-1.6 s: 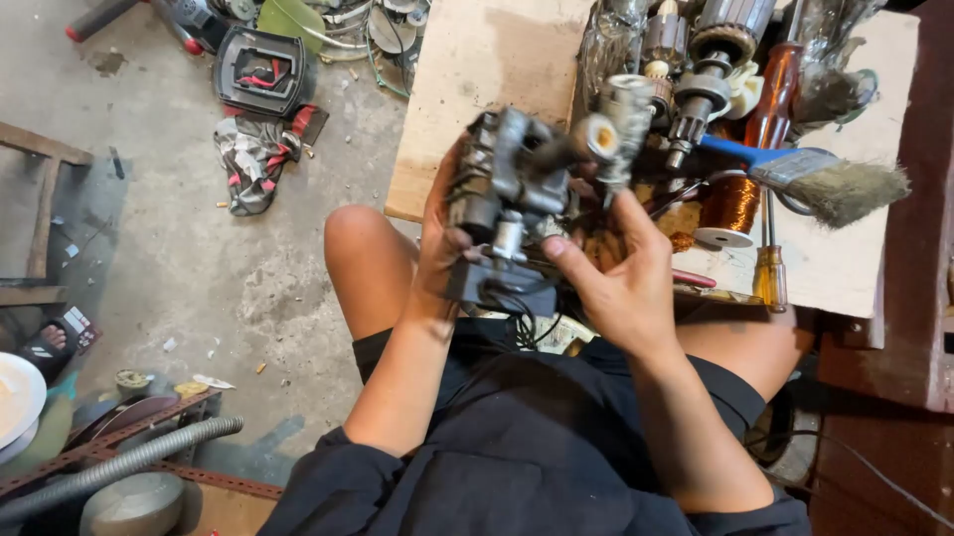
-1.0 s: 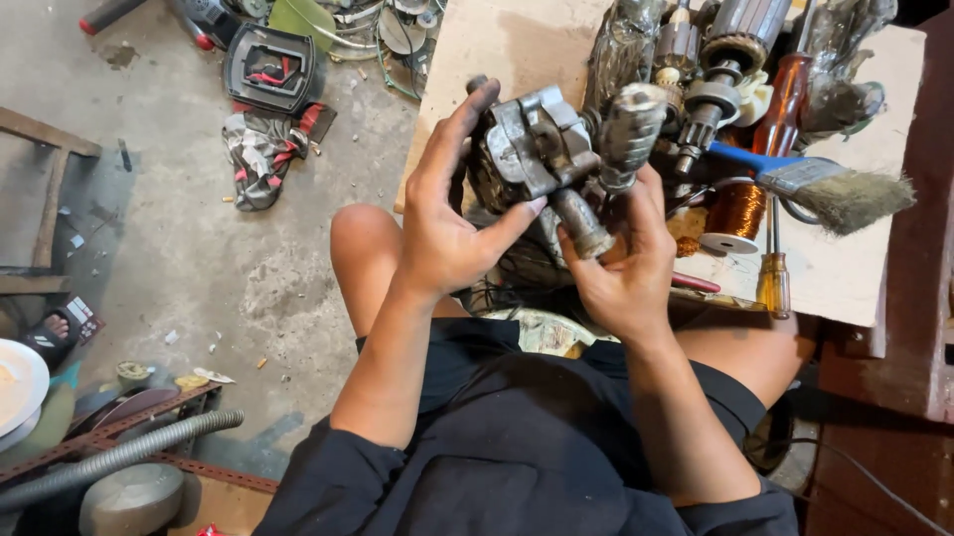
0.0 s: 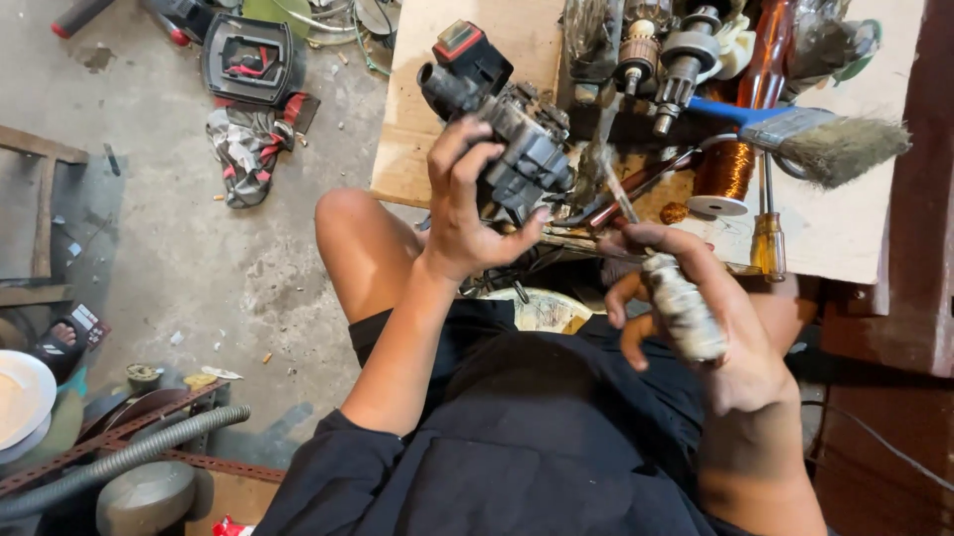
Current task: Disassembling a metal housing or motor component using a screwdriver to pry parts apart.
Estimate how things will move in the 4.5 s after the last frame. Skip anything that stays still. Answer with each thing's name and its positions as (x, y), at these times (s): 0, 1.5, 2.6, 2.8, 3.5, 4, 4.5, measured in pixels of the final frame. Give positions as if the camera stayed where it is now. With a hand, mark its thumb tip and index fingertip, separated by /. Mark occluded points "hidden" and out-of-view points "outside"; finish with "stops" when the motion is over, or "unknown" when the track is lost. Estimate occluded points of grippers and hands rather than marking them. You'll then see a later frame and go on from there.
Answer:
screwdriver with worn metallic handle: (666, 283) (603, 269) (607, 262) (592, 269) stops
left hand: (544, 206)/(497, 149) (527, 177)/(465, 113) (526, 185)/(469, 111) (525, 183)/(467, 112) (528, 184)/(472, 106) (522, 187)/(467, 111) (529, 191)/(473, 113)
right hand: (694, 303)/(632, 227) (593, 279)/(596, 232) (598, 284)/(589, 237) (574, 291)/(568, 243) (578, 278)/(572, 234) (603, 265)/(584, 224) (578, 280)/(573, 231)

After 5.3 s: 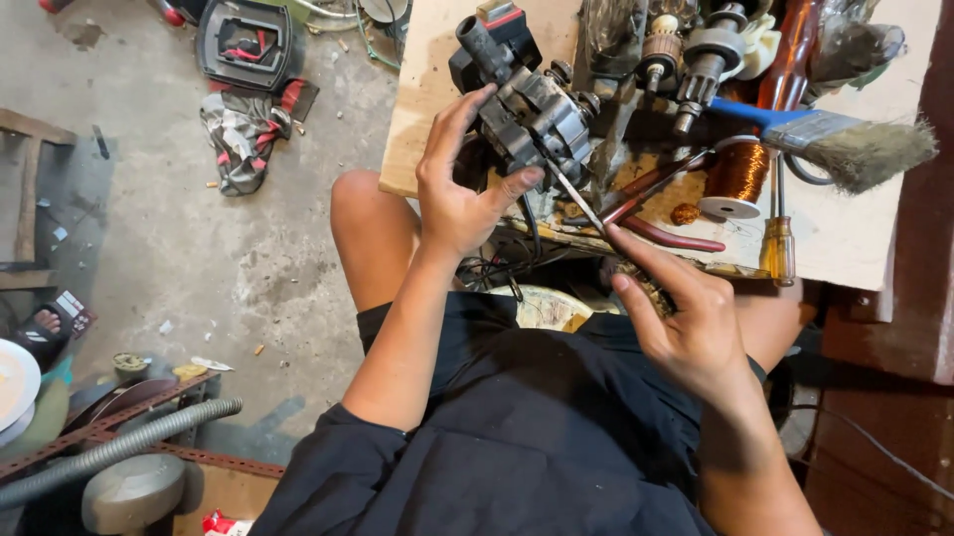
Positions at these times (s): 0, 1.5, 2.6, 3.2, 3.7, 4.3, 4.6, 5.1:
metal valve plate with blue caps: (510, 137) (511, 148) (538, 201) (462, 193) (568, 222) (572, 250) (559, 251) (573, 253)
screwdriver with worn metallic handle: (622, 258) (632, 259) (594, 232) (645, 268) (803, 275) (694, 225) (644, 168) (660, 157)
left hand: (546, 174)/(489, 92) (552, 189)/(493, 107) (517, 225)/(506, 135) (412, 189)/(483, 117) (529, 176)/(598, 179) (515, 176)/(607, 228) (515, 192)/(596, 223) (530, 197)/(602, 219)
right hand: (619, 284)/(619, 230) (624, 282)/(620, 238) (576, 249)/(579, 200) (645, 285)/(659, 246) (777, 276)/(811, 244) (678, 232)/(691, 203) (651, 176)/(651, 153) (787, 216)/(814, 187)

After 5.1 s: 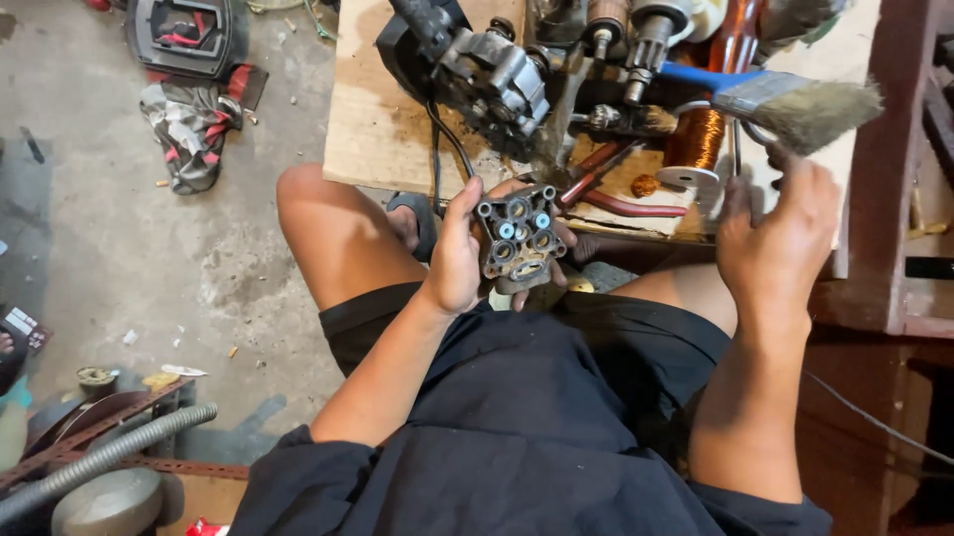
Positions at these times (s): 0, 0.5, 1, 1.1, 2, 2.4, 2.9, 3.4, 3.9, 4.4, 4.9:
metal valve plate with blue caps: (520, 234) (517, 227) (491, 201) (486, 195) (481, 195) (488, 195) (499, 200) (512, 202) (505, 198) (509, 191) (493, 193)
long amber-handled screwdriver: (736, 179) (739, 187) (747, 205) (765, 234) (766, 298) (637, 288) (632, 309) (664, 280) (775, 212) (660, 181) (666, 137)
left hand: (471, 177)/(548, 196) (464, 177)/(556, 195) (432, 155)/(517, 145) (428, 152)/(497, 138) (443, 185)/(483, 135) (453, 184)/(495, 149) (453, 190)/(513, 164) (489, 197)/(530, 172) (476, 176)/(517, 149) (476, 172)/(518, 143) (448, 159)/(499, 138)
right hand: (744, 181)/(769, 150) (741, 175)/(754, 150) (756, 217)/(772, 193) (779, 247)/(778, 218) (793, 300)/(758, 219) (604, 248)/(576, 199) (551, 264)/(552, 249) (530, 221)/(526, 204) (640, 199)/(608, 210) (664, 196)/(656, 167) (584, 189)/(572, 160)

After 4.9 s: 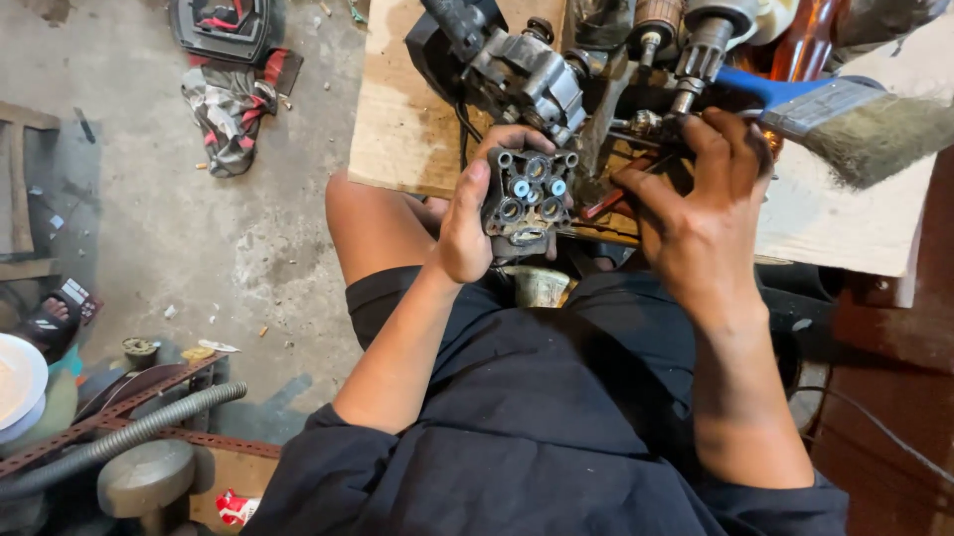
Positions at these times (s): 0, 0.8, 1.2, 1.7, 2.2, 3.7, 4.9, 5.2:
metal valve plate with blue caps: (531, 199) (543, 201) (544, 200) (549, 206) (546, 205) (555, 205) (545, 192) (549, 196)
long amber-handled screwdriver: (730, 144) (722, 172) stops
small red-handled screwdriver: hidden (655, 315) (631, 297) (696, 293) (643, 298) (648, 307) (620, 243) (646, 287)
left hand: (485, 162)/(540, 138) (502, 176)/(557, 147) (501, 183)/(559, 150) (513, 182)/(562, 153) (508, 183)/(564, 157) (518, 188)/(578, 159) (487, 162)/(562, 146) (484, 168)/(572, 149)
right hand: (629, 194)/(618, 163) (609, 299)/(597, 280) (588, 275)/(577, 264) (653, 261)/(623, 252) (584, 266)/(569, 262) (592, 276)/(572, 266) (597, 233)/(572, 233) (583, 263)/(576, 256)

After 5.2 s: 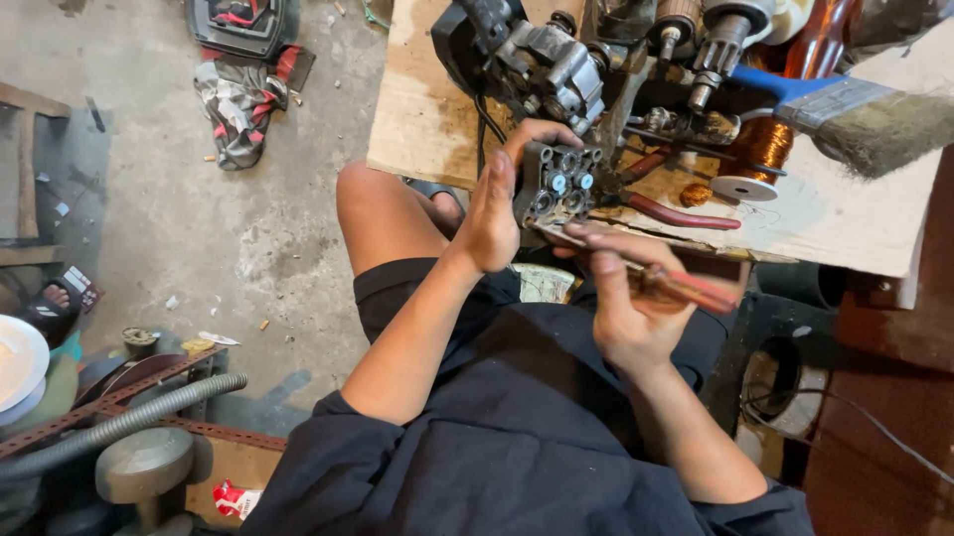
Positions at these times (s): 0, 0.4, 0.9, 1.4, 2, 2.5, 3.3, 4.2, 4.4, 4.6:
metal valve plate with blue caps: (558, 185) (564, 193) (574, 180) (566, 187) (548, 195) (553, 192) (544, 199) (554, 215) (559, 211) (559, 207)
small red-handled screwdriver: (653, 274) (615, 279) (652, 269) (643, 311) (643, 294) (640, 276) (653, 279) (685, 247) (661, 250) (648, 273)
left hand: (495, 156)/(579, 139) (500, 175)/(587, 150) (568, 205)/(594, 128) (535, 178)/(582, 132) (502, 175)/(546, 135) (517, 178)/(562, 142) (517, 184)/(566, 148) (532, 207)/(584, 175) stops
right hand: (590, 250)/(584, 244) (553, 250)/(557, 244) (596, 244)/(592, 235) (592, 262)/(580, 251) (571, 238)/(572, 228) (570, 227)/(571, 220) (584, 214)/(590, 210) (600, 224)/(620, 217) (594, 222)/(605, 210) (589, 214)/(600, 205)

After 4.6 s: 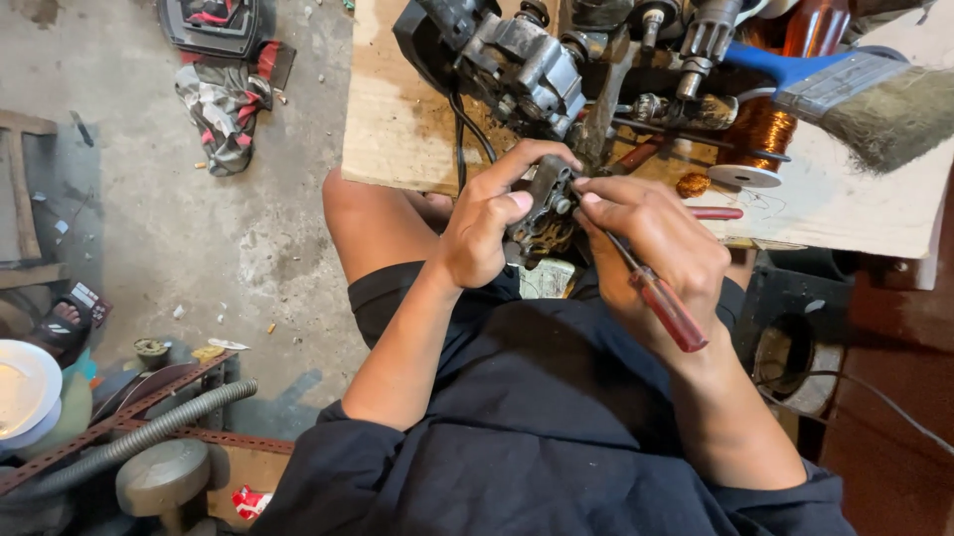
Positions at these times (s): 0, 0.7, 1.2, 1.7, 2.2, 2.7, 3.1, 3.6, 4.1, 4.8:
metal valve plate with blue caps: (546, 207) (534, 217) (536, 210) (546, 205) (540, 207) (530, 205) (522, 199) (524, 211) (526, 201) (542, 201)
small red-handled screwdriver: (642, 277) (693, 225) (647, 258) (647, 272) (643, 263) (645, 281) (683, 256) (665, 226) (702, 227) (663, 245)
left hand: (517, 206)/(570, 166) (514, 194)/(575, 161) (514, 194)/(571, 168) (529, 193)/(582, 160) (523, 190)/(578, 159) (518, 181)/(577, 152) (496, 164)/(560, 140) (508, 184)/(570, 158) (505, 169)/(567, 146) (528, 192)/(584, 158)
right hand: (577, 214)/(588, 206) (598, 198)/(604, 188) (577, 225)/(589, 218) (584, 202)/(586, 205) (569, 203)/(575, 201) (576, 203)/(576, 203) (593, 197)/(606, 191) (577, 184)/(581, 187) (606, 188)/(609, 181) (585, 198)/(589, 199)

